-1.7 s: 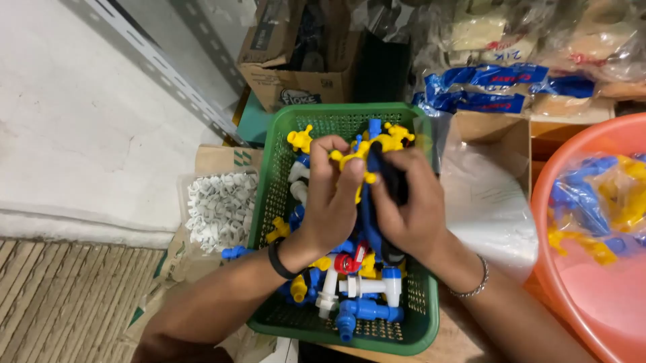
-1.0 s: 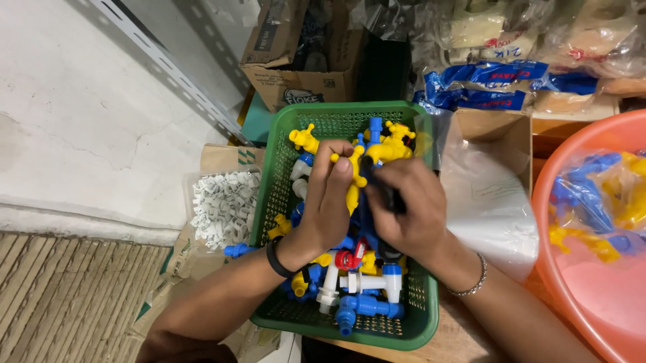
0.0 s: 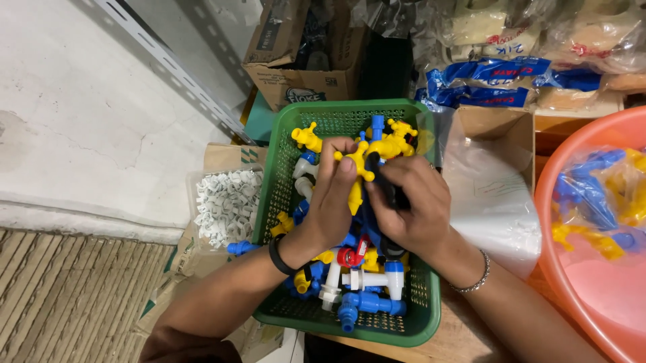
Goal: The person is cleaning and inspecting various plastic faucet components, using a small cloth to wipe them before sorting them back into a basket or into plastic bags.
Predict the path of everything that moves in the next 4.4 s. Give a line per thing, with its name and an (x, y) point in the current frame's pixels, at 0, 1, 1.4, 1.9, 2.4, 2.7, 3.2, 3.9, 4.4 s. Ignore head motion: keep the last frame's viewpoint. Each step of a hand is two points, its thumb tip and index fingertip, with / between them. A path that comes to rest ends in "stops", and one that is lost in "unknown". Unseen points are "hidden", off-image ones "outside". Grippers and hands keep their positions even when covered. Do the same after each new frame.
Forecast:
yellow plastic faucet with cross handle: (361, 164) (372, 157) (374, 159) (364, 152) (369, 159) (365, 162) (373, 152) (362, 158) (358, 163)
blue and black cloth: (380, 198) (390, 203) (396, 195) (386, 195) (402, 192) (387, 198) (387, 203) (384, 197) (385, 189)
left hand: (346, 158)/(359, 151) (383, 188)/(377, 155) (384, 187)/(375, 143) (374, 183)/(366, 135) (384, 190)/(368, 140) (366, 178)/(365, 143) (357, 167)/(370, 146) (337, 153)/(361, 148) (334, 154)/(356, 149)
right hand: (367, 180)/(377, 174) (405, 163)/(388, 157) (400, 167)/(397, 147) (378, 185)/(371, 163) (426, 161)/(416, 142) (400, 192)/(388, 141) (383, 178)/(388, 166) (363, 184)/(369, 171) (382, 169)/(391, 144)

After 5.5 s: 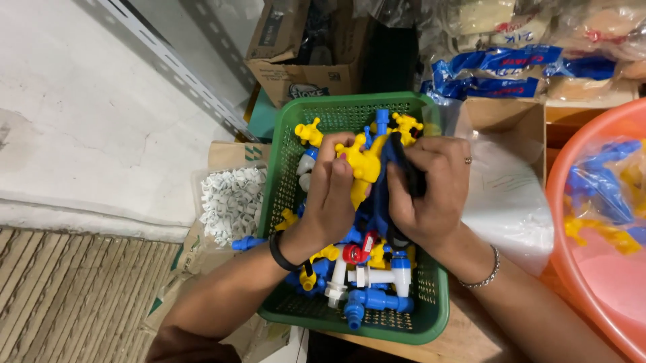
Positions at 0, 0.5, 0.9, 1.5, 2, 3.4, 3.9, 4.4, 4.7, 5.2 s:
yellow plastic faucet with cross handle: (365, 164) (367, 156) (367, 166) (368, 166) (368, 153) (374, 148) (371, 146) (382, 157) (383, 159) (373, 153)
blue and black cloth: (390, 187) (378, 199) (387, 188) (390, 189) (371, 204) (396, 189) (397, 187) (402, 187) (403, 186) (392, 193)
left hand: (335, 161)/(365, 149) (341, 163)/(362, 149) (344, 168)/(369, 156) (344, 164)/(365, 153) (330, 146)/(357, 139) (368, 165)/(367, 128) (373, 168)/(373, 129) (388, 174)/(399, 145) (387, 172)/(399, 144) (377, 167)/(390, 140)
right hand: (393, 162)/(403, 153) (372, 190)/(374, 177) (389, 171)/(398, 160) (387, 169)/(392, 159) (366, 196)/(365, 183) (410, 157)/(409, 142) (425, 161)/(412, 143) (420, 148)/(428, 137) (419, 144)/(421, 134) (389, 163)/(393, 153)

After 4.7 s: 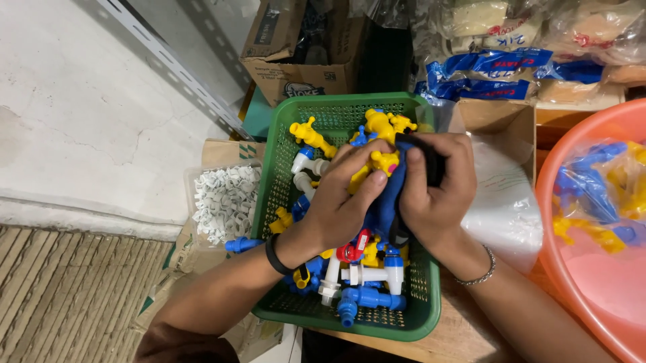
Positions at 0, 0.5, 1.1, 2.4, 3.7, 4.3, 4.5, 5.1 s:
yellow plastic faucet with cross handle: (378, 159) (369, 153) (370, 153) (379, 162) (379, 160) (369, 151) (365, 152) (365, 156)
blue and black cloth: (398, 187) (387, 193) (386, 191) (389, 192) (393, 189) (385, 195) stops
left hand: (382, 172)/(395, 145) (373, 167)/(386, 141) (364, 162)/(382, 139) (372, 162)/(392, 142) (360, 163)/(388, 150) (351, 154)/(380, 139) (352, 158)/(378, 144) (352, 160)/(378, 150)
right hand: (414, 145)/(416, 136) (385, 163)/(388, 153) (395, 156)/(398, 147) (404, 153)/(405, 144) (413, 145)/(420, 135) (371, 186)/(374, 166) (373, 183)/(378, 164) (382, 171)/(384, 162)

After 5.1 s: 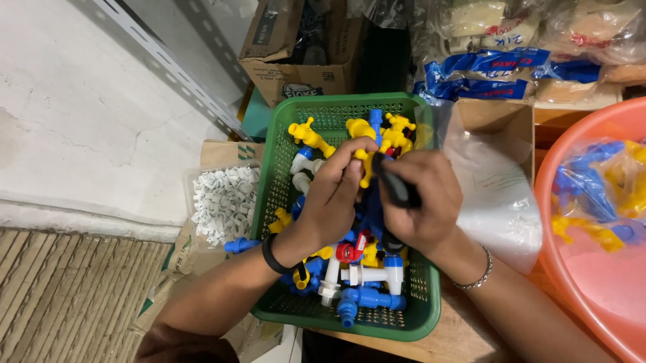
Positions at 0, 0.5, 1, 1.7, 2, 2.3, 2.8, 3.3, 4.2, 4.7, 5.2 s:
blue and black cloth: (387, 195) (386, 191) (389, 190) (388, 191) (389, 192) (396, 187) (396, 184) (392, 184) (387, 184) (385, 185) (372, 196)
left hand: (352, 161)/(377, 151) (351, 159)/(377, 147) (349, 158)/(372, 135) (353, 167)/(348, 145) (354, 163)/(344, 138) (363, 165)/(360, 141) (373, 178)/(375, 146) (370, 172)/(383, 145) (375, 180)/(374, 139) (366, 171)/(370, 134) (369, 175)/(372, 142)
right hand: (381, 171)/(383, 163) (383, 167)/(387, 158) (390, 165)/(385, 155) (388, 168)/(379, 157) (381, 167)/(391, 163) (395, 157)/(405, 152) (393, 156)/(395, 151) (400, 152)/(398, 145) (384, 162)/(382, 155) (382, 165)/(378, 154) (366, 183)/(360, 174)

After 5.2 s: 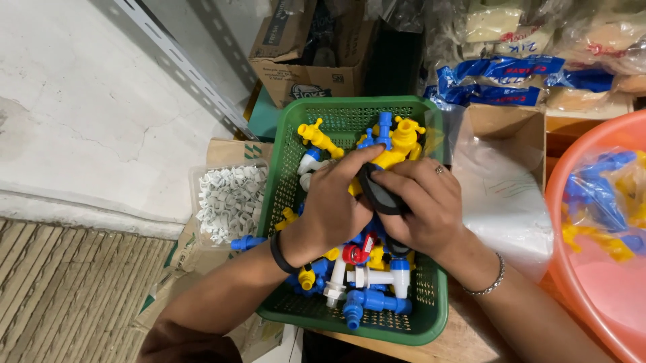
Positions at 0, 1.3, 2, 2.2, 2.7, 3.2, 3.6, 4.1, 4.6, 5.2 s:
yellow plastic faucet with cross handle: (384, 159) (381, 154) (385, 157) (379, 168) (383, 158) (378, 168) (376, 165) (376, 165) (381, 159) (374, 176)
blue and black cloth: (383, 198) (389, 191) (391, 197) (399, 188) (392, 195) (401, 189) (401, 191) (400, 190) (395, 197) (400, 192)
left hand: (379, 176)/(383, 143) (370, 176)/(379, 134) (370, 180)/(383, 138) (372, 177)/(381, 140) (369, 181)/(387, 141) (373, 180)/(385, 143) (377, 181)/(384, 142) (380, 178)/(385, 138) (371, 184)/(387, 137) (375, 190)/(394, 144)
right hand: (376, 185)/(371, 175) (378, 177)/(379, 168) (385, 183)/(378, 176) (400, 165)/(397, 155) (392, 178)/(387, 169) (397, 166)/(396, 160) (392, 169)/(394, 165) (402, 157)/(403, 152) (384, 179)/(386, 173) (395, 167)/(390, 164)

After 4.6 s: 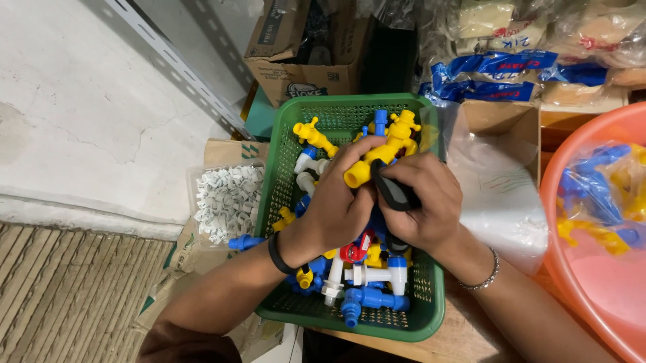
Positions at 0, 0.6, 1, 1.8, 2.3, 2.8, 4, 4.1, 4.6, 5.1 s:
yellow plastic faucet with cross handle: (376, 157) (370, 174) (370, 175) (370, 173) (377, 164) (368, 173) (367, 180) (375, 173) (363, 190) (363, 189)
left hand: (367, 182)/(383, 136) (370, 188)/(390, 142) (371, 189)/(391, 142) (373, 192)/(389, 154) (371, 187)/(383, 155) (376, 199)/(388, 163) (372, 181)/(385, 159) (378, 180)/(386, 154) stops
right hand: (380, 177)/(381, 171) (390, 164)/(385, 162) (391, 164)/(387, 161) (379, 176)/(380, 168) (379, 180)/(377, 177) (387, 170)/(384, 166) (387, 175)/(380, 164) (392, 169)/(390, 158) (392, 171)/(386, 164) (393, 174)/(390, 164)

